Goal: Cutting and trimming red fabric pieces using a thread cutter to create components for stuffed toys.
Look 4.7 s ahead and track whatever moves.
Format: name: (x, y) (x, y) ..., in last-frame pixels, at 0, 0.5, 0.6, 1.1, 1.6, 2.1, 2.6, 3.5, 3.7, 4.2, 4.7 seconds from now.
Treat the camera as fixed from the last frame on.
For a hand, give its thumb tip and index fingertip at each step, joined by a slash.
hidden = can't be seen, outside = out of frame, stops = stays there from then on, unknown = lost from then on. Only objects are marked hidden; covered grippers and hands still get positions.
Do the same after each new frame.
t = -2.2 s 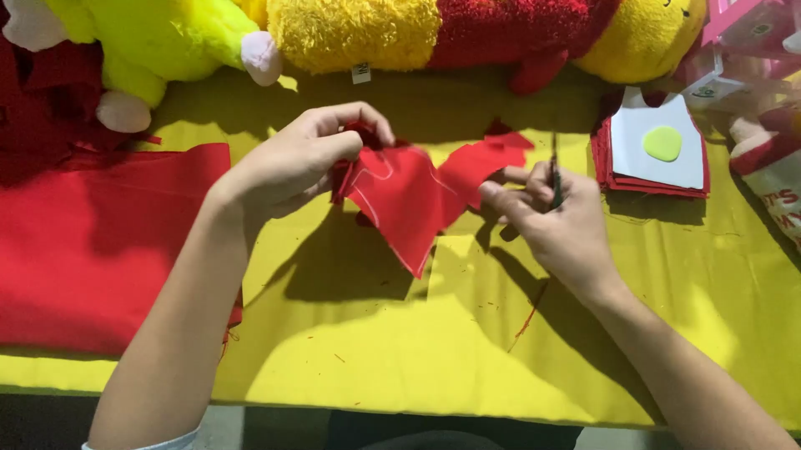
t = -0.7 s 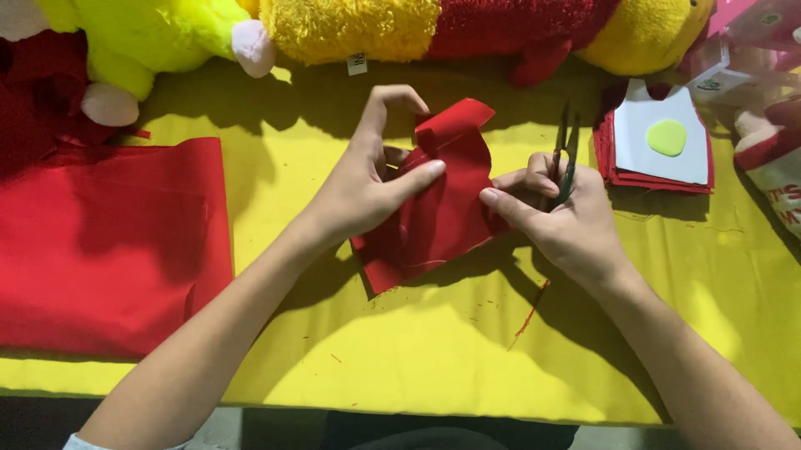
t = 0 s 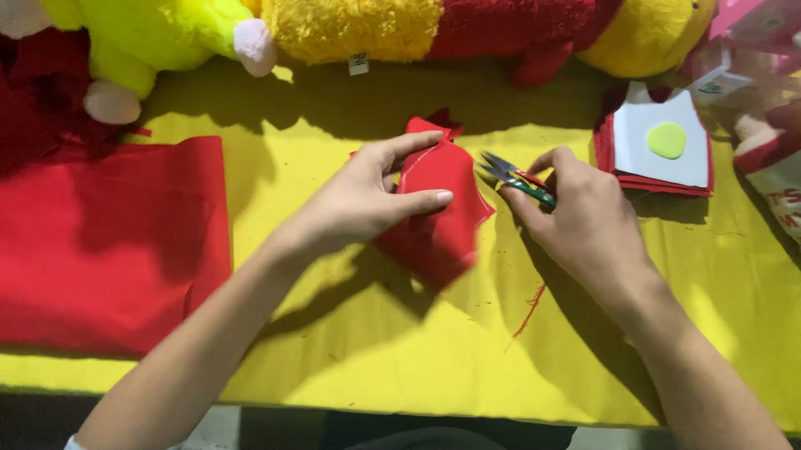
red fabric piece with chalk outline: (436, 219) (444, 258) stops
white shirt-shaped template: (660, 138) (660, 138) (660, 138) (660, 138) (698, 128) (740, 128) (761, 132) (462, 240) (464, 245) (460, 261) (456, 260)
light green tailor's chalk: (666, 140) (666, 140) (661, 142) (644, 148) (646, 151) hidden hidden hidden hidden hidden hidden
left hand: (449, 196)/(446, 134) (433, 237)/(408, 164) (446, 228)/(408, 208) (472, 177)/(458, 170) (593, 164)/(567, 168) (617, 115)/(610, 97) (666, 95)/(659, 76) (447, 292)/(460, 205) (451, 306)/(451, 198) (441, 307)/(440, 240) (444, 312)/(438, 247)
right hand: (505, 193)/(535, 178) (570, 153)/(633, 100) (595, 152)/(662, 105) (614, 156)/(646, 161) (612, 156)/(633, 166) (621, 138)/(638, 147) (716, 106)/(718, 115) (479, 257)/(475, 228) (478, 285)/(475, 249) (470, 273)/(475, 255) (471, 271)/(472, 255)

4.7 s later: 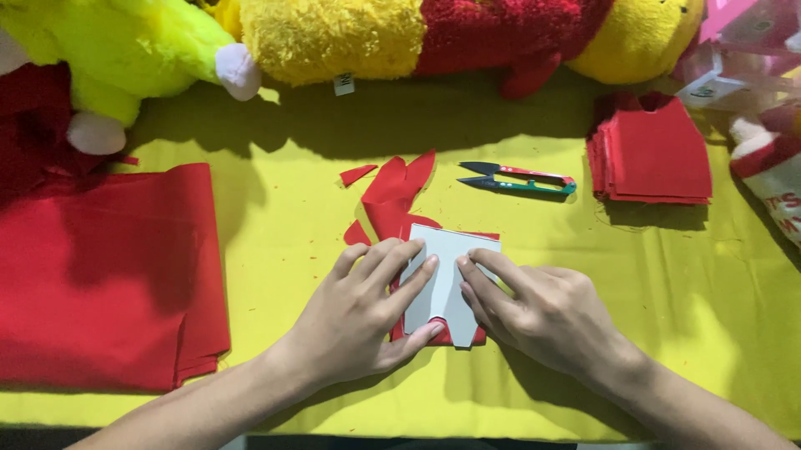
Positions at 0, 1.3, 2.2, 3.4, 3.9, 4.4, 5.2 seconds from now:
light green tailor's chalk: hidden hidden hidden (462, 214) (452, 218) (413, 217) (425, 190)
right hand: (466, 285)/(467, 268) (463, 281)/(460, 268) (468, 275)/(469, 261) (469, 224)/(462, 211) (464, 226)/(452, 213) (423, 227)/(418, 214) (432, 194)/(423, 183)

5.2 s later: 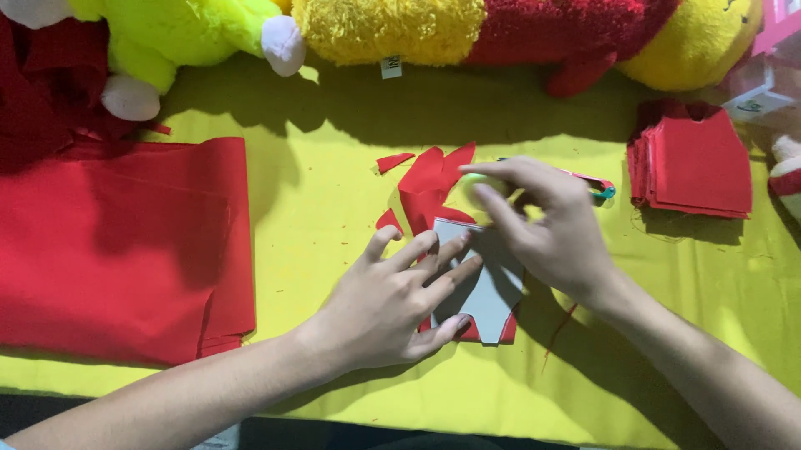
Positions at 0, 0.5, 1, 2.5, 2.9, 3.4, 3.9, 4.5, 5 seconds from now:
red fabric piece with chalk outline: (425, 206) (425, 206) (425, 206) (425, 206) (475, 280) (487, 230) (475, 172) (503, 155) (493, 234)
red and green thread cutter: (582, 183) (582, 183) (582, 183) (582, 183) (538, 178) (547, 181) (601, 158) (578, 216) (574, 233)
white shirt-shaped template: (483, 283) (476, 269) (487, 274) (697, 153) stops
light green tailor's chalk: (474, 184) (558, 211) stops
left hand: (465, 324)/(475, 258) (459, 304)/(461, 278) (476, 303)/(479, 223) (521, 238)/(527, 189) (467, 262)/(457, 218) (440, 187)/(447, 177) (423, 157)/(448, 116) (476, 240)/(480, 116) (487, 237)/(479, 120)
right hand: (472, 189)/(463, 177) (495, 256)/(505, 226) (495, 256)/(512, 233) (592, 235)/(604, 217) (523, 199)/(529, 153) (535, 184)/(545, 174) (611, 176)/(586, 131) (529, 236)/(518, 167) (506, 251)/(498, 234)

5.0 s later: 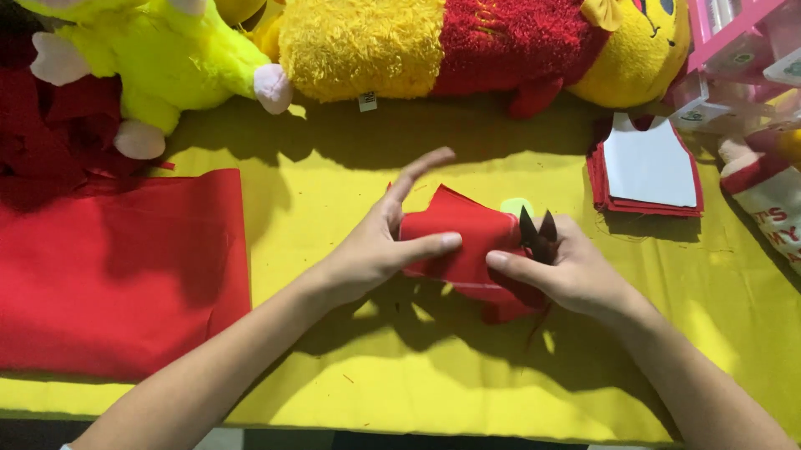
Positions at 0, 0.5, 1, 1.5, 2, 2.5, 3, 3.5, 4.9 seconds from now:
red fabric piece with chalk outline: (466, 244) (447, 194) (434, 217) (434, 179) (436, 187) (462, 187) (479, 300) (450, 266) (440, 268)
red and green thread cutter: (539, 240) (554, 217) (547, 224) (566, 227) (510, 235) (558, 214) (544, 257) (532, 211) (494, 227)
left hand: (461, 247)/(449, 146) (429, 193)/(408, 114) (436, 207)/(407, 108) (423, 184)/(409, 127) (419, 185)/(417, 143) (434, 213)/(440, 145) (455, 315)/(500, 225) (449, 229)/(440, 191) (443, 221)/(451, 196)
right hand: (483, 260)/(476, 246) (516, 228)/(506, 206) (507, 220)/(496, 193) (546, 207)/(517, 196) (497, 226)/(473, 243) (547, 200)/(519, 191) (540, 291)/(506, 294) (486, 232)/(485, 212) (497, 232)/(476, 208)

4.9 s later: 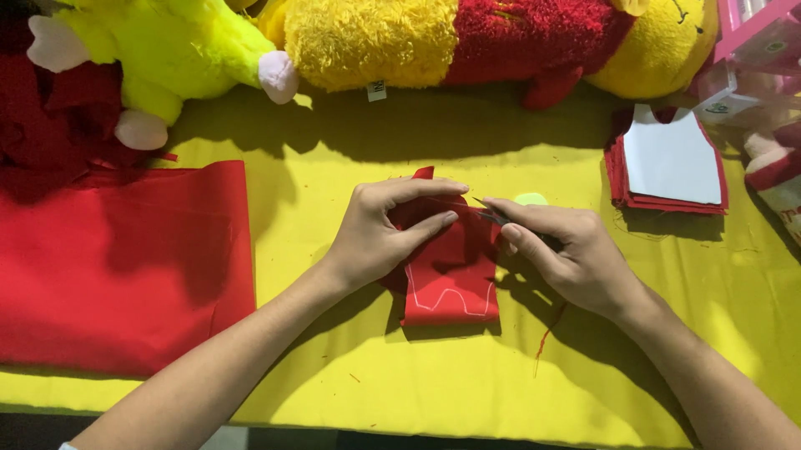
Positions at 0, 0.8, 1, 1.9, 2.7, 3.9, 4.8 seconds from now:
red and green thread cutter: (507, 222) (502, 224) (492, 231) (492, 234) (487, 236) (484, 229) (495, 207)
left hand: (454, 216)/(464, 190) (458, 228)/(472, 207) (464, 231)/(477, 209) (460, 235)/(474, 208) (461, 241)/(477, 213) (468, 239)/(481, 200) (463, 211)/(491, 165)
right hand: (510, 227)/(488, 202) (512, 234)/(488, 214) (504, 241)/(481, 219) (500, 241)/(478, 220) (498, 244)/(474, 222) (497, 239)/(477, 231) (500, 211)/(479, 192)

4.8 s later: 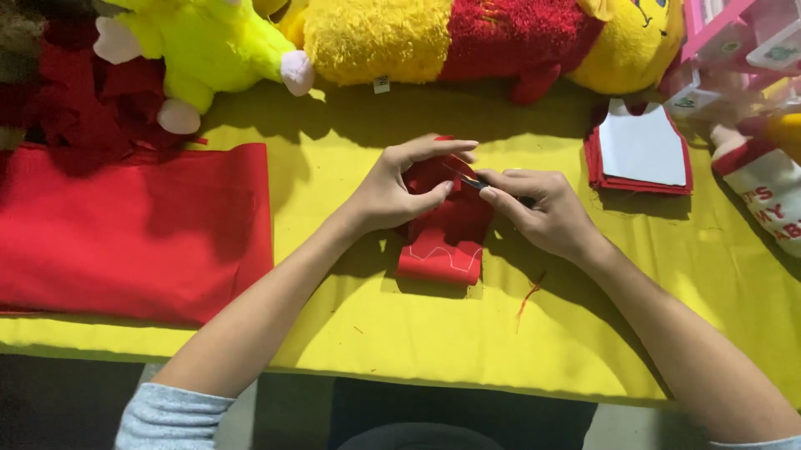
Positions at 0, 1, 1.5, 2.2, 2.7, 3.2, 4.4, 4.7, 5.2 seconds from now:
left hand: (453, 187)/(475, 145) (446, 175)/(452, 157) (452, 187)/(459, 155) (451, 189)/(458, 155) (451, 175)/(455, 141) (455, 185)/(461, 153) stops

